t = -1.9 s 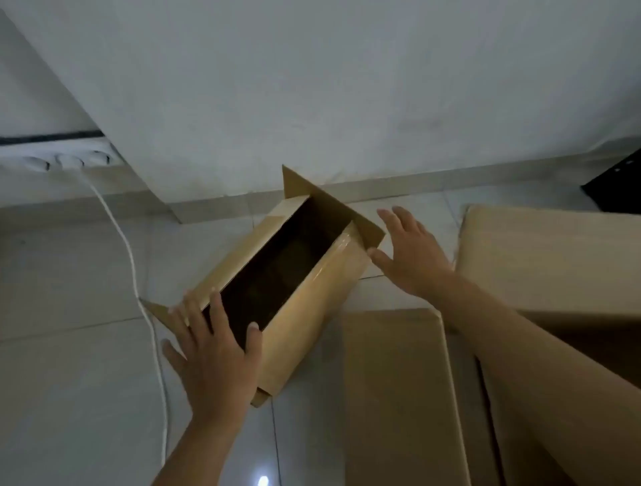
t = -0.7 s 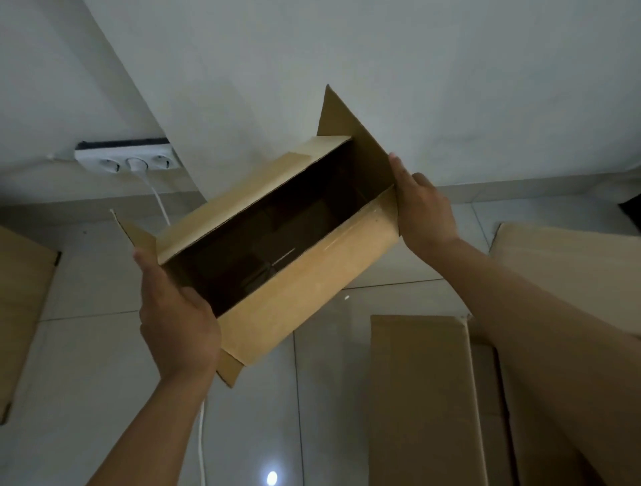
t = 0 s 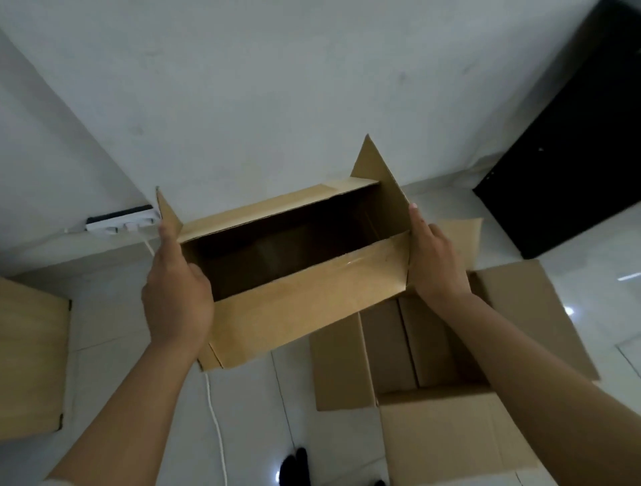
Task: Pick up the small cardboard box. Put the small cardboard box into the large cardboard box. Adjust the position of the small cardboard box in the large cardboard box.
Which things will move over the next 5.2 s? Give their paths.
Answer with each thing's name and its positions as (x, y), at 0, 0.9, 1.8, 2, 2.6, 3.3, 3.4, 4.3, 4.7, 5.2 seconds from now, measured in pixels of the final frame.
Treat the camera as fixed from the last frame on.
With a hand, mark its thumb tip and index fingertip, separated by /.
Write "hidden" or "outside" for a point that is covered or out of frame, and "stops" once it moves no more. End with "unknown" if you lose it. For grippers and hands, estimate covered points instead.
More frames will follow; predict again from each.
small cardboard box: (292, 256) (496, 326) (437, 328) stops
left hand: (184, 262)/(162, 216) (418, 318)/(405, 284) (388, 325)/(382, 299) (395, 332)/(381, 308) (389, 335)/(390, 309) (419, 316)/(408, 299) (416, 309)/(406, 290) (411, 305)/(407, 287) (410, 337)/(398, 313) (420, 391)/(383, 362)
right hand: (416, 255)/(416, 198) (589, 336)/(593, 296) (499, 348)/(497, 319) (490, 334)/(493, 313) (494, 325)/(491, 301) (460, 338)/(456, 341) (465, 343)/(467, 356) (477, 370)/(475, 375) (483, 369)/(477, 354) (487, 384)/(499, 365)

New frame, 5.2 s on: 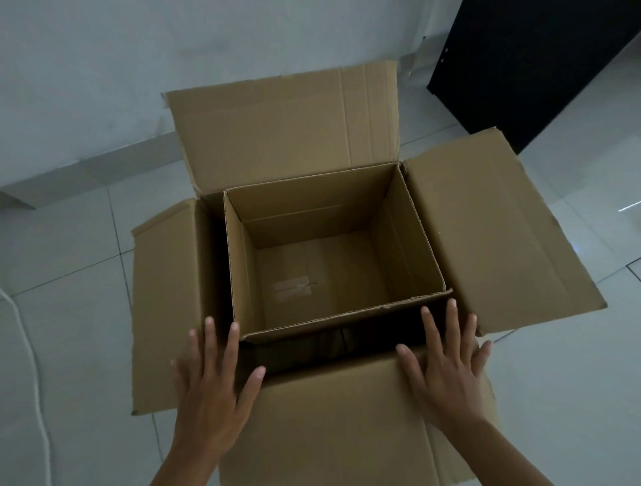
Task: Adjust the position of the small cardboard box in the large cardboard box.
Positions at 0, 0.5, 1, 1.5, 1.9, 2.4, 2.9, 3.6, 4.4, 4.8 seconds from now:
small cardboard box: (329, 256) (339, 231) (367, 163) (382, 117) (394, 82) (390, 85) (388, 92) (406, 80) (415, 56) (417, 48)
large cardboard box: (329, 281) (338, 253) (368, 190) (383, 141) (396, 102) (391, 101) (392, 104) (409, 97) (416, 75) (419, 65)
left hand: (260, 368)/(221, 323) (293, 319)/(267, 281) (330, 221)/(301, 184) (349, 157)/(326, 133) (373, 116)/(344, 98) (335, 47)/(308, 28) (315, 31)/(287, 9) (343, 45)/(317, 28) (378, 65)/(349, 55) (385, 51)/(351, 43)
right hand: (402, 340)/(429, 304) (421, 296)/(438, 262) (444, 199)/(458, 171) (453, 148)/(465, 124) (464, 110)/(474, 86) (488, 80)/(537, 81) (485, 88)/(534, 65) (497, 81)/(537, 59) (472, 75)/(489, 61) (470, 68)/(493, 48)

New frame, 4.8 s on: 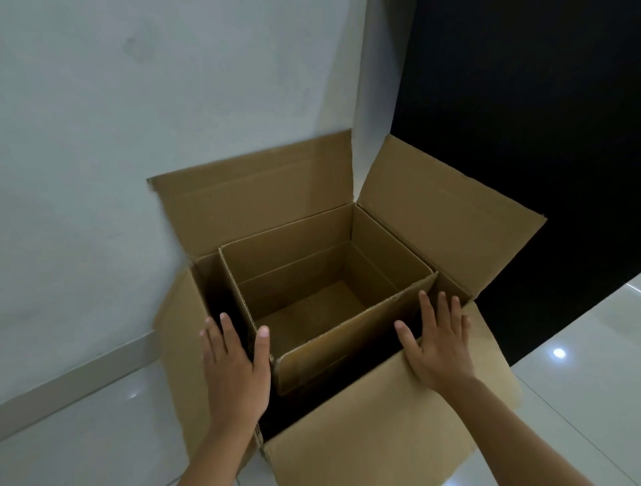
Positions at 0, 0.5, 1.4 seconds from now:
left hand: (262, 330)/(219, 308) (239, 344)/(205, 327) (231, 360)/(206, 325)
right hand: (399, 318)/(423, 285) (402, 324)/(441, 295) (389, 332)/(423, 308)

